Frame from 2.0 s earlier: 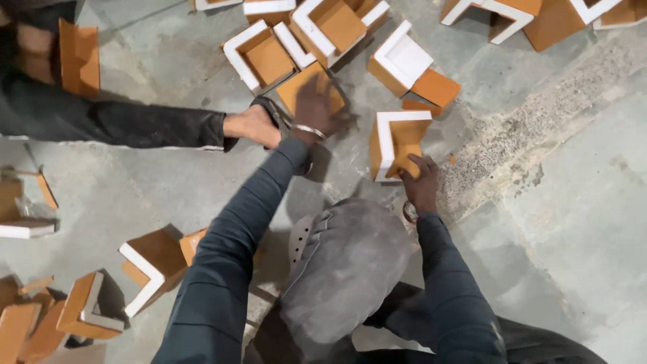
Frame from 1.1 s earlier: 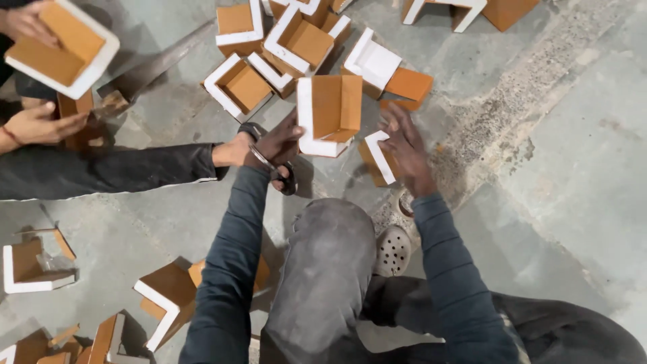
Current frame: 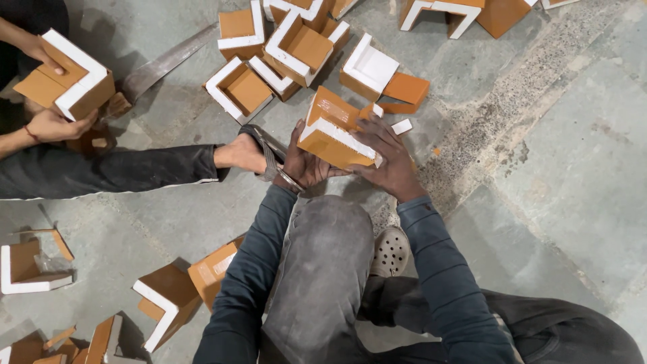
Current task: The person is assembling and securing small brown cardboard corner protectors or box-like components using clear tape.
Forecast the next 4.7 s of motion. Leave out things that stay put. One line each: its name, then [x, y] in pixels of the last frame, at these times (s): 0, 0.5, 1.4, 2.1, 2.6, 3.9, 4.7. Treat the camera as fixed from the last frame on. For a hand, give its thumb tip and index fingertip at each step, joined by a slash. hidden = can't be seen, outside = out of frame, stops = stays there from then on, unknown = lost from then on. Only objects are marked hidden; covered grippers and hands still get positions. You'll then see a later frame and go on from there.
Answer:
narrow foam-lined cardboard corner protector: [339, 129] [347, 126] [392, 101] [458, 109] [446, 134] [414, 136] [409, 140]
wide foam-lined cardboard corner protector: [384, 165] [384, 165] [384, 165] [387, 153] [358, 128] [363, 138] [360, 139]
left hand: [298, 121]/[343, 125] [298, 117]/[346, 123] [363, 118]/[357, 105] [382, 139]/[368, 109] [367, 165]/[366, 147] [348, 166]/[349, 147] [347, 166]/[350, 149]
right hand: [347, 171]/[352, 133] [404, 139]/[414, 98] [382, 143]/[440, 100] [460, 121]/[476, 102] [451, 143]/[463, 129] [408, 155]/[432, 145] [416, 154]/[426, 148]

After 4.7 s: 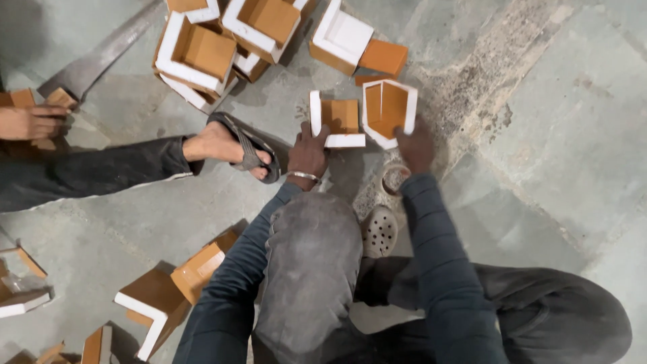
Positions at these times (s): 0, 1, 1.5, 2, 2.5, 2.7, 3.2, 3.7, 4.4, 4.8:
narrow foam-lined cardboard corner protector: [389, 112] [379, 118] [381, 120] [381, 122] [384, 124] [386, 127] [390, 137] [383, 137] stops
wide foam-lined cardboard corner protector: [337, 119] [338, 121] [339, 121] [339, 122] [343, 120] [344, 121] [351, 122] [342, 123] stops
roll of clear tape: [394, 179] [394, 179] [394, 179] [394, 179] [394, 179] [394, 179] [394, 179] [400, 184] [401, 167] [371, 161]
left hand: [326, 147]/[328, 129] [325, 151]/[328, 129] [325, 148]/[327, 128] [331, 148]/[299, 115] [335, 123]/[318, 112] [336, 126]/[318, 114] [370, 150]/[338, 104] [369, 148]/[335, 101] [361, 129]/[339, 100] [363, 115]/[359, 104]
right hand: [397, 127]/[408, 118] [382, 122]/[394, 103] [380, 126]/[396, 104] [365, 140]/[397, 101] [375, 122]/[388, 108] [379, 124]/[387, 115] [380, 133]/[388, 135] [394, 199]/[399, 189] [421, 166]/[414, 158] [383, 146]/[384, 138]

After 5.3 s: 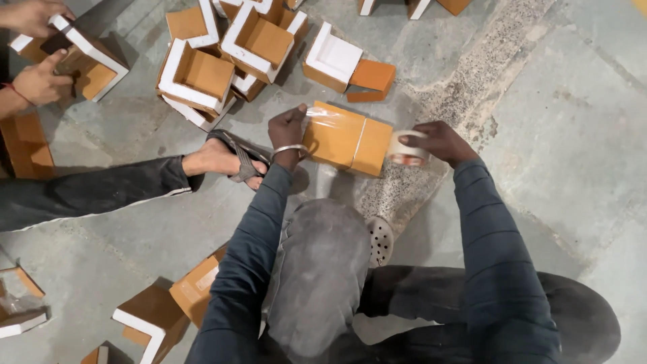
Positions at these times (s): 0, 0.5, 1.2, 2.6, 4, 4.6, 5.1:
narrow foam-lined cardboard corner protector: [372, 148] [372, 148] [372, 148] [372, 148] [352, 107] [346, 105] [338, 99]
wide foam-lined cardboard corner protector: [334, 134] [334, 134] [334, 134] [334, 134] [334, 129] [324, 129] [321, 127]
roll of clear tape: [407, 148] [403, 146] [404, 140] [398, 145] [386, 146] [385, 138] hidden
left hand: [302, 107]/[301, 108] [307, 107]/[303, 108] [304, 112]/[308, 118] [366, 134]/[341, 99] [354, 141]/[316, 95] [388, 157]/[375, 109] [376, 132]/[375, 113]
right hand: [405, 140]/[410, 136] [402, 140]/[403, 145] [397, 134]/[401, 135] [394, 134]/[399, 137] [369, 130]/[370, 129] [370, 137]/[371, 139] [358, 136]/[358, 130]

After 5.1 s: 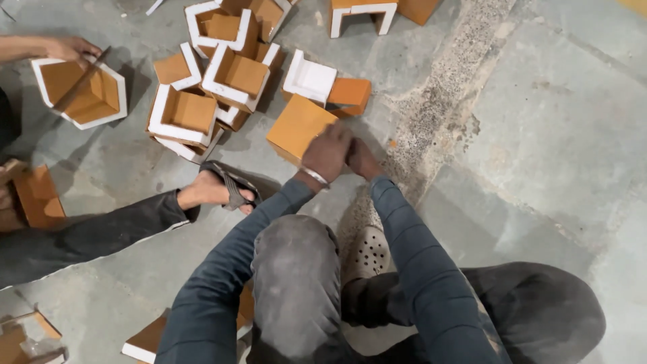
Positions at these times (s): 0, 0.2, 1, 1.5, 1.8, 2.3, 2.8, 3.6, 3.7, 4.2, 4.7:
narrow foam-lined cardboard corner protector: [301, 127] [301, 127] [301, 127] [301, 127] [301, 127] [301, 127] [301, 127] [298, 111] [298, 108] [307, 109] [337, 121]
wide foam-lined cardboard corner protector: [286, 154] [286, 154] [286, 154] [286, 154] [286, 154] [286, 154] [286, 154] [301, 147] [300, 146] [302, 148] [303, 140]
roll of clear tape: hidden hidden hidden hidden hidden [370, 155] [369, 165] [367, 187] stops
left hand: [348, 150]/[345, 133] [354, 152]/[353, 141] [358, 159]/[349, 144] [358, 143]/[356, 140] [349, 150]/[347, 153] [353, 158]/[350, 155] [352, 143]/[350, 145] [291, 115]/[283, 96] [304, 117]/[284, 90] [313, 119]/[293, 91] [289, 113]/[281, 98]
right hand: [340, 153]/[340, 147] [346, 165]/[350, 151] [349, 170]/[351, 158] [355, 159]/[357, 154] [345, 158]/[350, 148] [353, 155]/[354, 155] [361, 159]/[373, 135] [325, 123]/[307, 118] [325, 122]/[308, 117] [350, 112]/[322, 116] [366, 129]/[370, 114]

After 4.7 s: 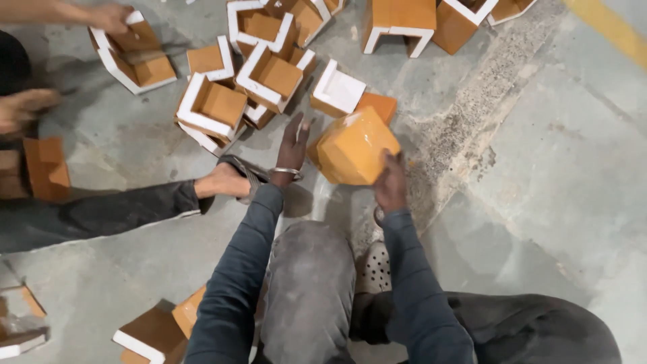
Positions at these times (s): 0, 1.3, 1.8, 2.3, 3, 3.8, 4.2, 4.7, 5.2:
narrow foam-lined cardboard corner protector: [368, 145] [365, 157] [360, 167] [360, 167] [360, 167] [360, 167] [366, 172] stops
wide foam-lined cardboard corner protector: [334, 159] [328, 140] [319, 151] [319, 151] [319, 151] [323, 156] stops
roll of clear tape: [381, 215] [379, 205] [380, 197] [352, 182] [390, 189] [385, 188] stops
left hand: [310, 128]/[302, 111] [353, 170]/[311, 129] [345, 158]/[328, 139] [344, 169]/[344, 160] [297, 144]/[296, 146] [295, 149]/[298, 157] [294, 146]/[291, 154] [326, 151]/[302, 150] [321, 149]/[306, 152]
right hand: [386, 153]/[390, 139] [379, 207]/[383, 198] [402, 208]/[391, 198] [370, 195]/[363, 186] [380, 186]/[385, 189] [373, 183]/[381, 180] [375, 185]/[382, 188] [369, 186]/[375, 187] [371, 181]/[376, 183]

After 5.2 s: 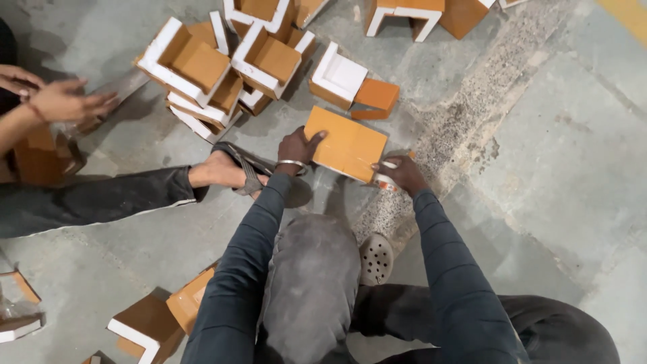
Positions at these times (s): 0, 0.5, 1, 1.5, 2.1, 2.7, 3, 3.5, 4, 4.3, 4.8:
narrow foam-lined cardboard corner protector: [367, 154] [371, 153] [349, 163] [360, 146] [354, 139] [348, 126] [348, 126] [348, 126] [348, 126] [342, 113] [339, 116]
wide foam-lined cardboard corner protector: [330, 138] [337, 158] hidden hidden [327, 152] [327, 152] [327, 152] [327, 152] [327, 152] [330, 144] [334, 153]
roll of clear tape: [385, 176] [385, 169] [341, 145] [381, 190] [367, 182] hidden hidden hidden hidden hidden [391, 200]
left hand: [324, 133]/[309, 135] [323, 139]/[319, 152] [353, 192]/[316, 133] [360, 183]/[319, 135] [371, 185]/[361, 140] [368, 182]/[376, 168] [364, 170]/[362, 158] [366, 169]/[362, 170] [361, 156]/[359, 157] [372, 155]/[375, 156] [317, 118]/[313, 118]
right hand: [373, 167]/[378, 169] [370, 145]/[372, 158] [328, 109]/[339, 132] [364, 180]/[366, 182] [356, 177]/[356, 174] [346, 176]/[355, 166] [356, 179]/[368, 158] [365, 175]/[362, 169] [385, 190]/[402, 169] [356, 140]/[348, 121] [359, 135]/[343, 123]

